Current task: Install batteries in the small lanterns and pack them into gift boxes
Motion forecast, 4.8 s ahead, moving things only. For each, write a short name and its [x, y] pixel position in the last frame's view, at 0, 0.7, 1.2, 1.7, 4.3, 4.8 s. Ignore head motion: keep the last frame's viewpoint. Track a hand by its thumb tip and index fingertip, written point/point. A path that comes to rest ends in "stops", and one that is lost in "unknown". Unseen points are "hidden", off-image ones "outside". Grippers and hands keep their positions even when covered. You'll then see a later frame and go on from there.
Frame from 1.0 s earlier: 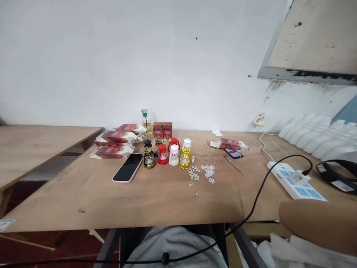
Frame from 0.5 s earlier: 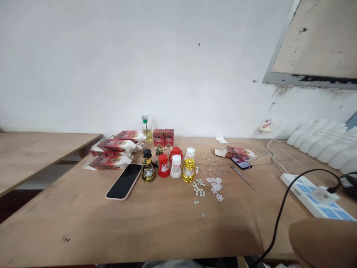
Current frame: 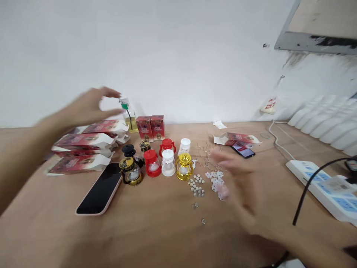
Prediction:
red gift box: [144, 127] [142, 126] [118, 161] [178, 204] hidden hidden
left hand: [124, 110]/[114, 96] [148, 127]/[135, 115] [132, 172]/[81, 116] [180, 218]/[167, 183] unknown
right hand: [212, 192]/[211, 167] [188, 191]/[189, 172] [173, 193]/[182, 175] [239, 146]/[239, 129] [242, 140]/[235, 130] [246, 146]/[235, 132]

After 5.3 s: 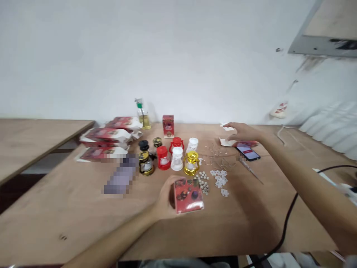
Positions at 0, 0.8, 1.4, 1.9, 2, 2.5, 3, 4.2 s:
red gift box: [188, 196] [181, 184] [176, 181] [175, 178] [174, 180] [175, 180] [141, 158] [157, 167]
gold lantern: hidden hidden hidden hidden hidden [202, 180] [199, 184] [186, 213]
left hand: [188, 213]/[182, 181] [177, 196]/[177, 170] [175, 191]/[173, 168] [171, 188]/[167, 171] [170, 190]/[168, 174] [170, 189]/[166, 169] [143, 168]/[141, 159] [156, 182]/[158, 163]
right hand: [225, 138]/[221, 127] [195, 183]/[189, 167] [203, 180]/[193, 178] [192, 178]/[187, 171] [190, 180]/[186, 172] [193, 183]/[197, 167] [202, 175]/[204, 170] [178, 213]/[182, 203]

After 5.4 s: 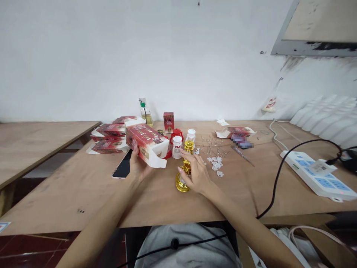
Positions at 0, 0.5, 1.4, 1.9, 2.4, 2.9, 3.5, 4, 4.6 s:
red gift box: [147, 142] [155, 147] [119, 142] [104, 140] [110, 133] [106, 136] stops
gold lantern: [184, 179] [181, 183] [183, 178] [183, 177] [184, 177] [193, 163] [181, 155] [180, 154] [182, 156]
left hand: [139, 144]/[148, 139] [153, 150]/[156, 144] unknown
right hand: [180, 170]/[179, 157] [176, 177]/[173, 163] [178, 171]/[177, 162] [175, 174]/[177, 165] [178, 170]/[178, 164] [199, 152]/[203, 150] [193, 153]/[193, 144] [198, 152]/[197, 161] [203, 144]/[204, 155]

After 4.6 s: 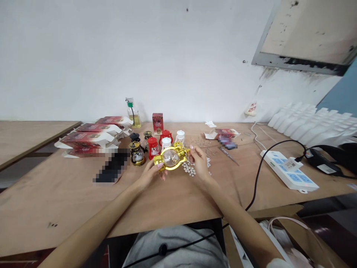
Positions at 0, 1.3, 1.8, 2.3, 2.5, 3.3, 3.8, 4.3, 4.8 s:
gold lantern: [171, 158] [170, 160] [161, 164] [163, 168] [167, 171] [168, 173] stops
white plastic battery cover: hidden hidden [160, 164] [163, 167] [169, 171] [170, 173] stops
left hand: [163, 162]/[164, 165] [167, 167]/[161, 159] [169, 170]/[161, 158] [169, 175]/[166, 160] [172, 176]/[171, 162] [172, 179]/[173, 165] stops
right hand: [192, 145]/[192, 157] [193, 129]/[193, 127] unknown

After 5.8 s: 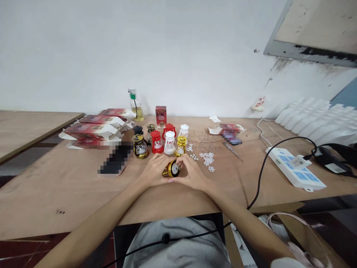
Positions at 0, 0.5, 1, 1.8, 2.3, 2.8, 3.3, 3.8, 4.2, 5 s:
white plastic battery cover: [175, 169] [174, 166] [175, 169] [182, 171] [189, 199] [186, 198] [204, 186] [220, 176] stops
left hand: [178, 181]/[176, 161] [177, 176]/[175, 159] [178, 180]/[176, 161] [177, 177]/[176, 159] [177, 172]/[173, 158] [174, 168]/[173, 156] [174, 171]/[174, 158] [179, 180]/[178, 162] stops
right hand: [169, 181]/[176, 167] [169, 177]/[174, 164] [169, 181]/[176, 166] [170, 177]/[178, 169] [173, 172]/[179, 174] [179, 199]/[183, 196] [207, 164]/[209, 165] [171, 181]/[176, 170] [174, 181]/[177, 173] [175, 179]/[178, 173]

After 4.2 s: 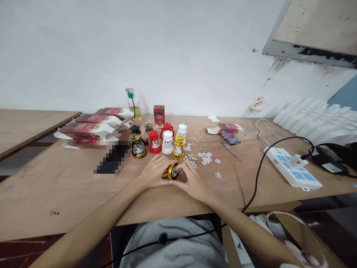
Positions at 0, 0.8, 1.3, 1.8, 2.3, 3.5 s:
gold lantern: [170, 172] [172, 170] [166, 160] [166, 157] [144, 158] [137, 146]
left hand: [176, 183]/[177, 163] [177, 181]/[176, 162] [171, 166]/[180, 160] [169, 165]/[183, 160] [152, 164]/[165, 156] [143, 164]/[159, 151]
right hand: [171, 181]/[175, 173] [172, 179]/[176, 173] [176, 177]/[175, 174] [169, 204]/[174, 175] [164, 175]/[169, 161] unknown

